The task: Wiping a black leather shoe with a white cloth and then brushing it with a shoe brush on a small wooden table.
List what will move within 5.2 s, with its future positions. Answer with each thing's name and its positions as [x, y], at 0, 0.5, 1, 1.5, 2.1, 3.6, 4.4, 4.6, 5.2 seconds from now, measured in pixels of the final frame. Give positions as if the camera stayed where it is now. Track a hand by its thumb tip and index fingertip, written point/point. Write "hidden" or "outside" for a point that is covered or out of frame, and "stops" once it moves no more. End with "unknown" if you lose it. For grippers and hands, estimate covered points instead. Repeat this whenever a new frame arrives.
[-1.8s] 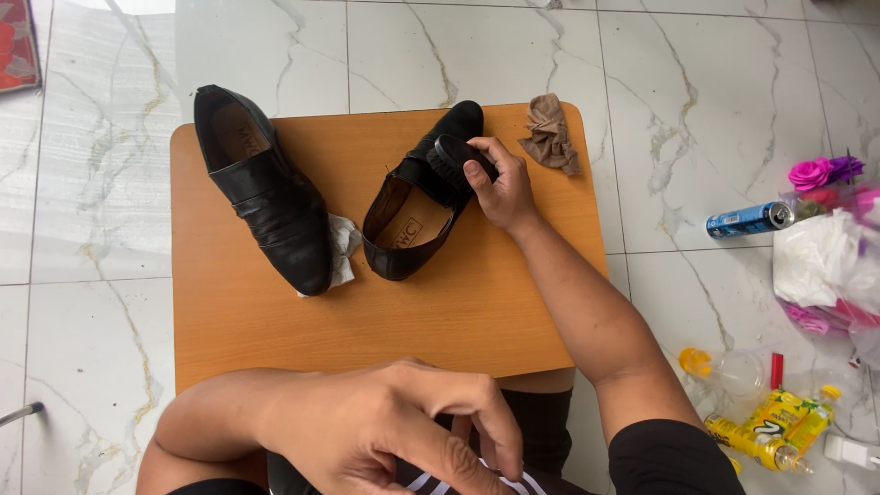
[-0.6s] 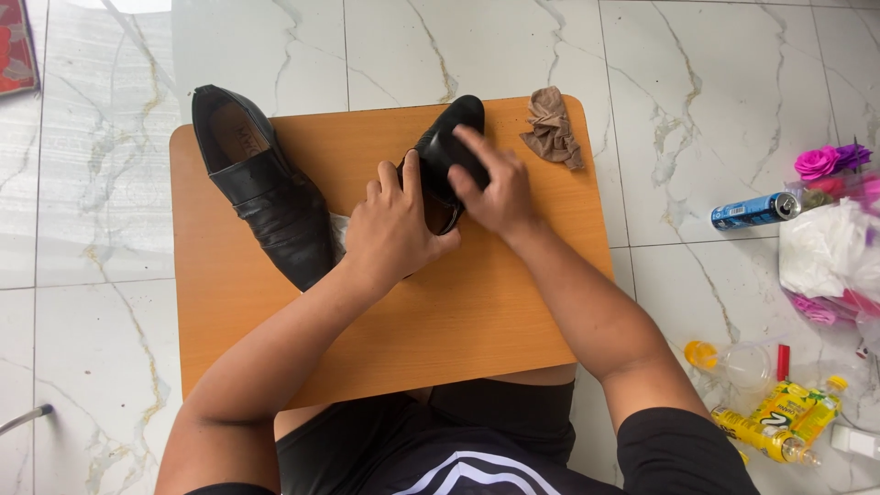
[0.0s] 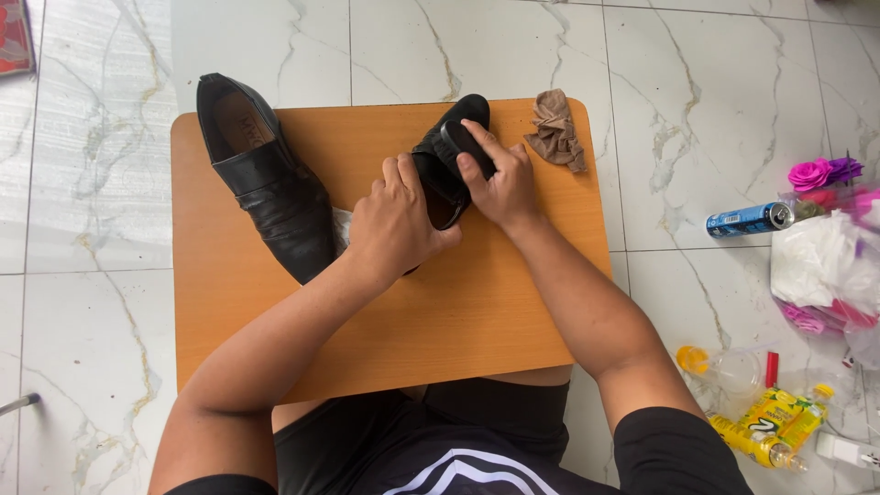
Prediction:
black shoe brush: [466, 148] [450, 189] [464, 157] [453, 186] [454, 187] [469, 142] [461, 168] [470, 145] [461, 158]
left hand: [461, 227]/[400, 161] [458, 222]/[398, 166] [463, 228]/[400, 171] [463, 226]/[399, 169] [465, 225]/[400, 169] [465, 227]/[400, 171] [469, 226]/[415, 169] [469, 225]/[418, 159] [467, 224]/[421, 158]
right hand: [463, 162]/[463, 123] [443, 212]/[442, 153] [460, 170]/[461, 129] [447, 207]/[444, 151] [445, 211]/[442, 151] [474, 156]/[471, 125] [449, 188]/[450, 134] [466, 155]/[467, 126] [456, 171]/[453, 129]

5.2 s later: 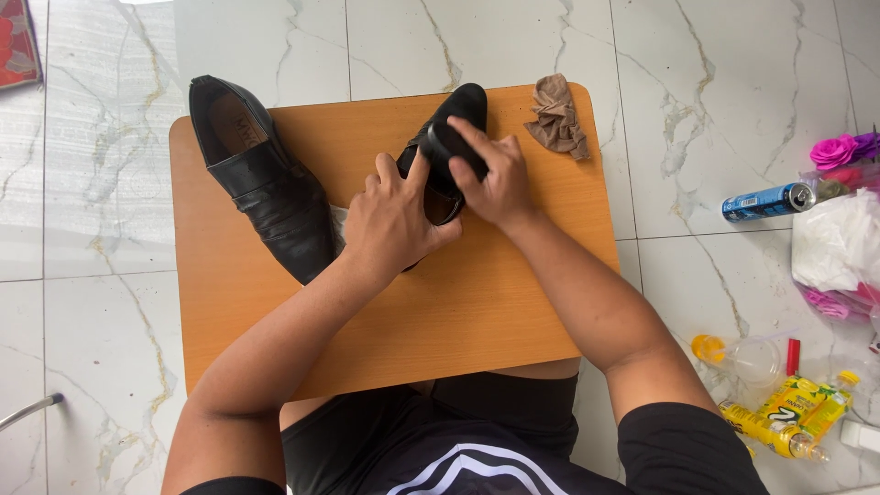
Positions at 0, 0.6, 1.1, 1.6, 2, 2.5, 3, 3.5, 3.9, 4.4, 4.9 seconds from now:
black shoe brush: [455, 150] [448, 172] [462, 141] [442, 183] [449, 166] [459, 144] [439, 197] [457, 148] [460, 146] [444, 190] [462, 142]
left hand: [463, 217]/[414, 151] [454, 212]/[409, 191] [463, 217]/[424, 164] [456, 215]/[410, 179] [457, 215]/[412, 181] [462, 217]/[423, 164] [452, 223]/[415, 180] [461, 218]/[419, 169] [464, 216]/[424, 164] [458, 222]/[413, 181] [465, 218]/[423, 164]
right hand: [450, 163]/[446, 119] [440, 195]/[437, 136] [451, 159]/[453, 109] [436, 209]/[432, 146] [440, 190]/[438, 130] [448, 164]/[449, 112] [436, 223]/[424, 159] [449, 168]/[449, 113] [449, 166]/[449, 111] [441, 216]/[429, 151] [454, 161]/[452, 107]

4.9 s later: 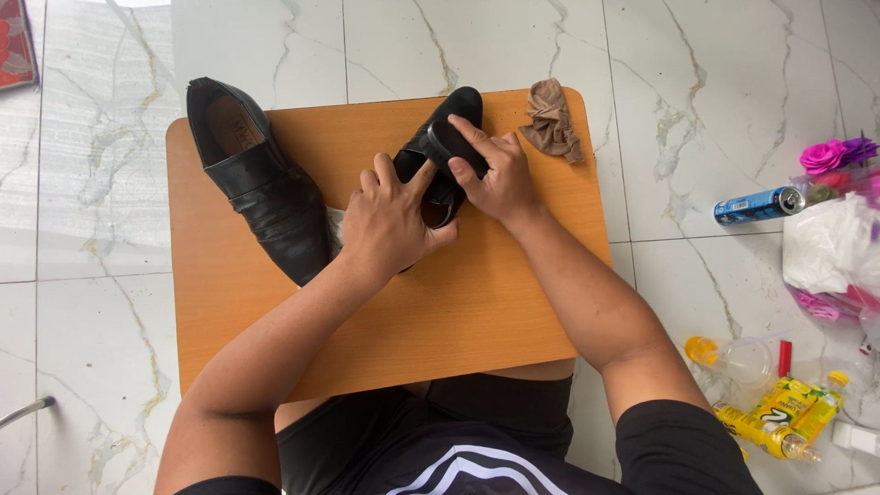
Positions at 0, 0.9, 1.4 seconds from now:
black shoe brush: [457, 147] [443, 182] [452, 153]
right hand: [449, 166]/[447, 113] [441, 209]/[431, 147] [444, 176]/[447, 119]

